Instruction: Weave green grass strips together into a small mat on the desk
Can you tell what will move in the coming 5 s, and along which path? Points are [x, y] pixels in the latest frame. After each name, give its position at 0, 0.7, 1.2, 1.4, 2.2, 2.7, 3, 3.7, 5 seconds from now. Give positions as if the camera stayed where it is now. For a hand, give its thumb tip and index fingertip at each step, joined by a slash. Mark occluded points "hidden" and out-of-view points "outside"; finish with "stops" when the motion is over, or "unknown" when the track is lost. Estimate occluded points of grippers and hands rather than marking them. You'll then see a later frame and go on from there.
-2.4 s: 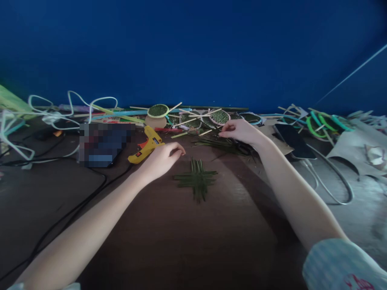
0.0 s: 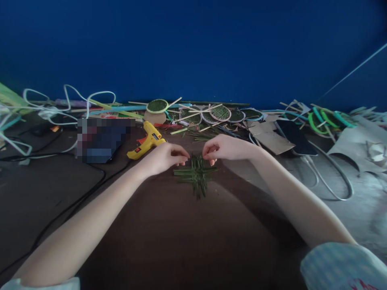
thin green grass strip: [197, 156] [197, 152] [197, 151] [197, 152] [198, 153] [199, 159] [199, 163] [199, 167] [199, 167]
left hand: [187, 159]/[188, 161] [183, 151]/[185, 148] [196, 165]/[191, 151] [194, 167]/[190, 154] [194, 167]/[196, 158] [194, 168]/[202, 158] [196, 173]/[195, 148] [195, 175]/[190, 167] [194, 163]/[191, 172]
right hand: [206, 158]/[205, 161] [211, 155]/[211, 158] [211, 150]/[211, 152] [210, 149]/[211, 151] [210, 149]/[210, 151] [210, 158]/[212, 159] [211, 162]/[212, 162] [211, 168]/[214, 166] [199, 149]/[197, 151]

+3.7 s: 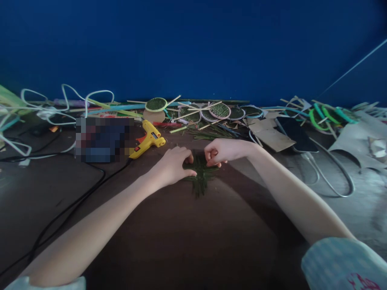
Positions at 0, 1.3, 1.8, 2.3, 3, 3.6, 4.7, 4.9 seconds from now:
left hand: [195, 174]/[190, 165] [193, 161]/[191, 170] [189, 160]/[188, 171] [189, 160]/[189, 172] [189, 160]/[189, 172] [191, 163]/[193, 167] [191, 167]/[197, 167] [191, 167]/[196, 164]
right hand: [210, 166]/[214, 164] [199, 147]/[196, 149] [203, 161]/[199, 155] [202, 157]/[197, 156] [203, 157]/[198, 159] [203, 164]/[202, 161] [204, 164]/[210, 160] [203, 167]/[209, 161]

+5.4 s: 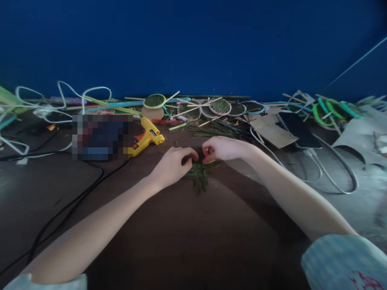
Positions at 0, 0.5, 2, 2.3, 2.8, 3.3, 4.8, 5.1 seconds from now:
left hand: [190, 160]/[198, 162] [194, 166]/[194, 160] [196, 167]/[197, 164] [202, 165]/[197, 166] [196, 161]/[199, 164] [196, 160]/[198, 165] [195, 164]/[200, 161] [194, 166]/[200, 162]
right hand: [203, 164]/[210, 158] [206, 163]/[209, 158] [214, 161]/[219, 160] [198, 159]/[205, 161] [207, 160]/[201, 153] [204, 156]/[201, 154] [209, 164]/[212, 159] [209, 164]/[214, 160]

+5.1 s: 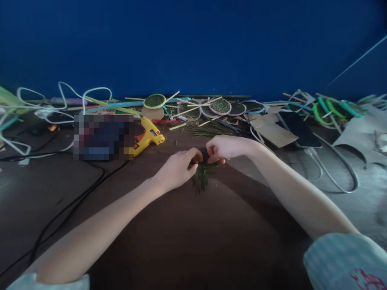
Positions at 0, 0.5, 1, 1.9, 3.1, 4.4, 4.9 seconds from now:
thin green grass strip: hidden hidden hidden hidden [218, 119] [214, 118] [198, 147]
left hand: [195, 166]/[200, 162] [192, 169]/[190, 161] [192, 169]/[191, 162] [194, 171]/[205, 174] [186, 153]/[189, 155] [179, 145]/[184, 146] [187, 147]/[187, 149]
right hand: [209, 164]/[214, 160] [211, 161]/[211, 161] [212, 163]/[212, 163] [219, 135]/[215, 130] [223, 121]/[220, 123] [220, 119]/[220, 119] [208, 151]/[208, 149]

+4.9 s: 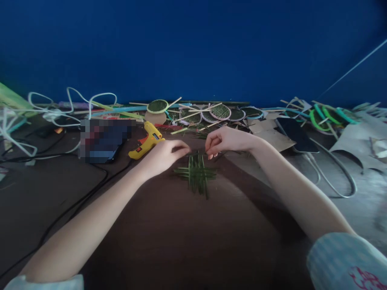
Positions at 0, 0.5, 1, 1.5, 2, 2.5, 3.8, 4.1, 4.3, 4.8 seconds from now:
left hand: [189, 150]/[189, 153] [188, 155]/[187, 152] [191, 167]/[190, 153] stops
right hand: [209, 154]/[208, 152] [210, 152]/[210, 154] [211, 151]/[213, 153] [211, 151]/[211, 153] [211, 151]/[212, 152] [212, 151]/[212, 152] [198, 148]/[200, 150] [199, 147]/[202, 149] [198, 148]/[201, 150] [197, 149]/[199, 151]

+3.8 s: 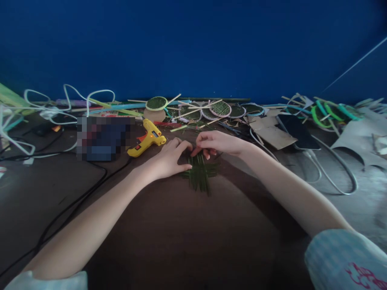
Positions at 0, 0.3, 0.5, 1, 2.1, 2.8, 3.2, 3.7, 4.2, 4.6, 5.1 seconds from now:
thin green grass strip: [197, 154] [197, 154] [197, 154] [196, 154] [197, 155] [197, 155] [198, 154] [196, 159] [197, 162] stops
left hand: [191, 166]/[190, 152] [191, 166]/[188, 152] [191, 166]/[187, 153] [191, 166]/[188, 153] [191, 166]/[188, 155] [191, 167]/[188, 160] [190, 165]/[187, 158] [190, 165]/[186, 156] [191, 166]/[187, 162] stops
right hand: [198, 146]/[200, 147] [198, 145]/[201, 146] [197, 146]/[200, 147] [196, 146]/[198, 149] [196, 145]/[198, 147] [200, 143]/[203, 145] [205, 153]/[209, 154] [202, 161]/[207, 161] stops

